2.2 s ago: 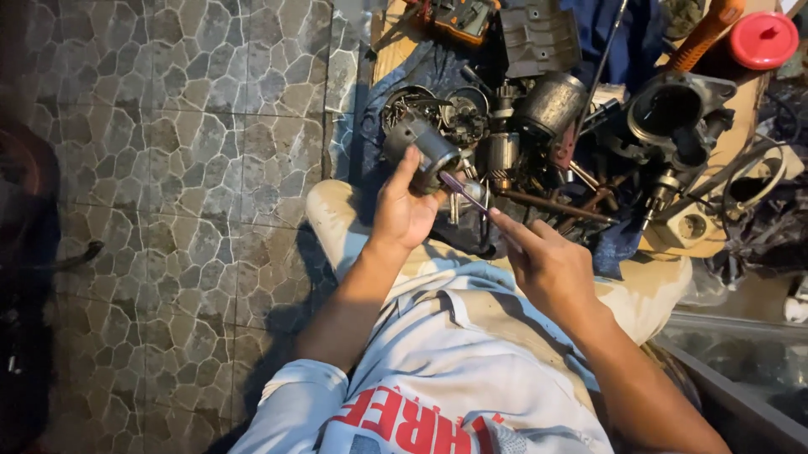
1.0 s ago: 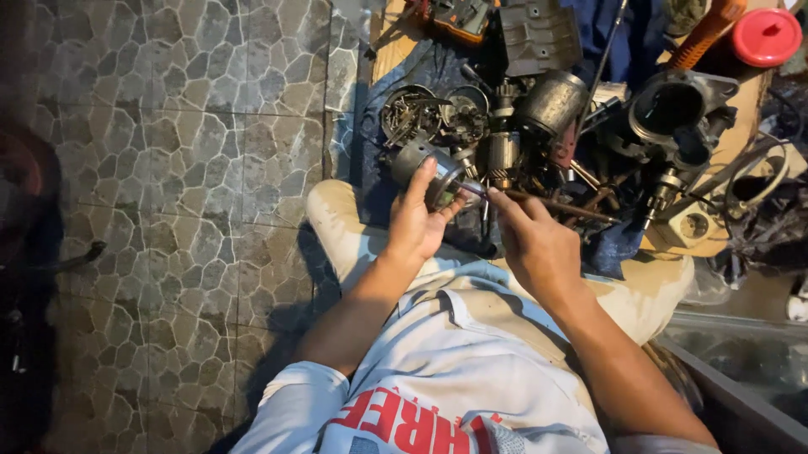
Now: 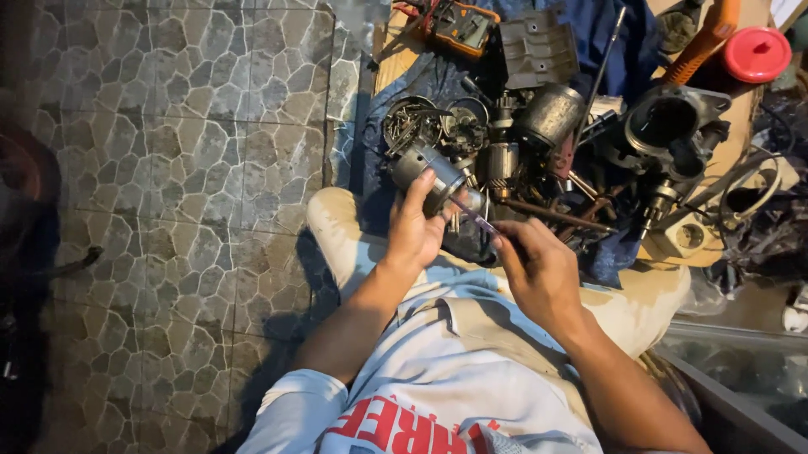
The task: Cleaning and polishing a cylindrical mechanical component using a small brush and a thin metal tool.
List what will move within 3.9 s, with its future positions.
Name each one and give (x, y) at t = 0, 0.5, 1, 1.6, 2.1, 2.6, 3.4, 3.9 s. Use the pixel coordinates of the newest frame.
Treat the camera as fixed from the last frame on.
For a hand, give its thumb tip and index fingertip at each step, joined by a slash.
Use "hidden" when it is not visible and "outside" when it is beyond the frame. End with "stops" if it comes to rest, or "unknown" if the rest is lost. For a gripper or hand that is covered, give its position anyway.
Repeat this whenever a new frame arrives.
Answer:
small purple brush: (477, 219) (459, 231) (482, 219) (484, 219) (477, 220) (472, 217) (469, 233) (463, 232)
left hand: (434, 166)/(426, 167) (387, 165)/(433, 161) (402, 167)/(441, 161) (431, 174)/(436, 168) (415, 165)/(428, 166) (411, 164)/(420, 166) (394, 162)/(432, 163) (393, 159)/(436, 155)
right hand: (493, 241)/(492, 228) (477, 264)/(475, 256) (501, 249)/(501, 247) (497, 231)/(488, 229) (503, 244)/(493, 248) (502, 245)/(493, 247) (494, 262)/(492, 257) (488, 262)/(479, 258)

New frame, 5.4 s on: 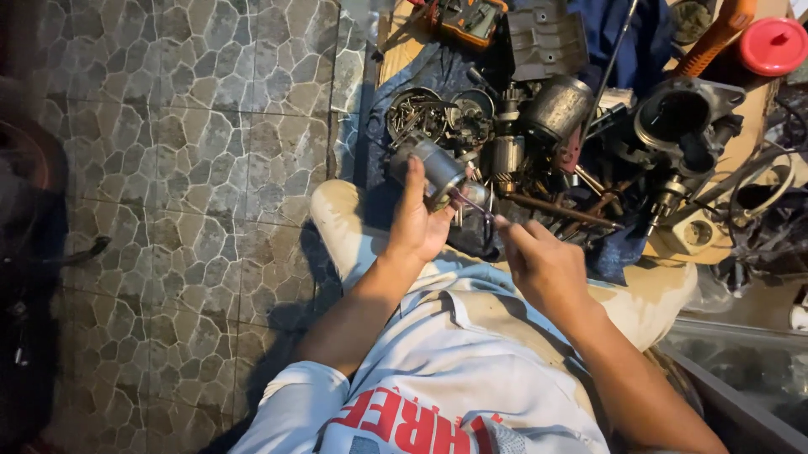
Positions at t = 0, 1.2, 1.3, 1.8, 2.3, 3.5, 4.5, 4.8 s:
small purple brush: (484, 212) (476, 229) (472, 225) (490, 212) (498, 208) (467, 231) (477, 236) (476, 231)
left hand: (409, 153)/(434, 156) (403, 151)/(441, 154) (398, 155)/(439, 157) (422, 161)/(448, 162) (419, 158)/(425, 161) (406, 164)/(430, 162) (421, 164)/(438, 159) (418, 164)/(449, 163)
right hand: (507, 232)/(503, 238) (500, 261)/(496, 253) (506, 253)/(500, 248) (512, 232)/(501, 210) (523, 235)/(519, 210) (487, 255)/(479, 249) (498, 259)/(489, 249) (500, 253)/(487, 249)

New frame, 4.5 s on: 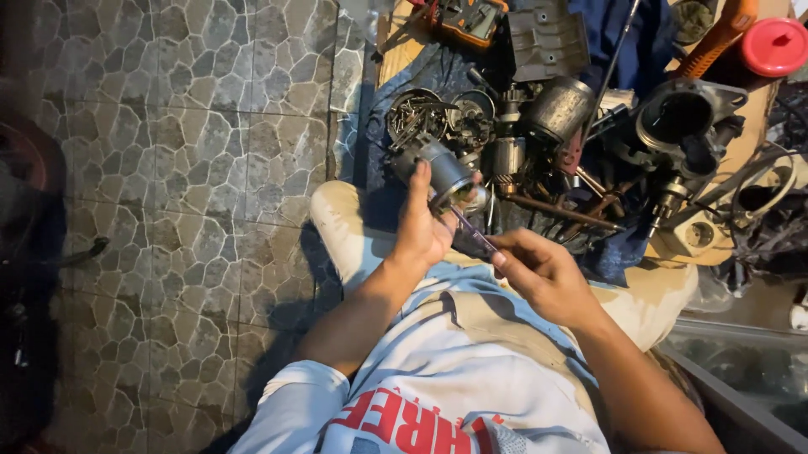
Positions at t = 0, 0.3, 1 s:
left hand: (420, 162)/(437, 157) (417, 162)/(448, 161) (404, 154)/(436, 150)
right hand: (497, 257)/(488, 247) (499, 251)/(487, 247) (480, 255)/(480, 251)

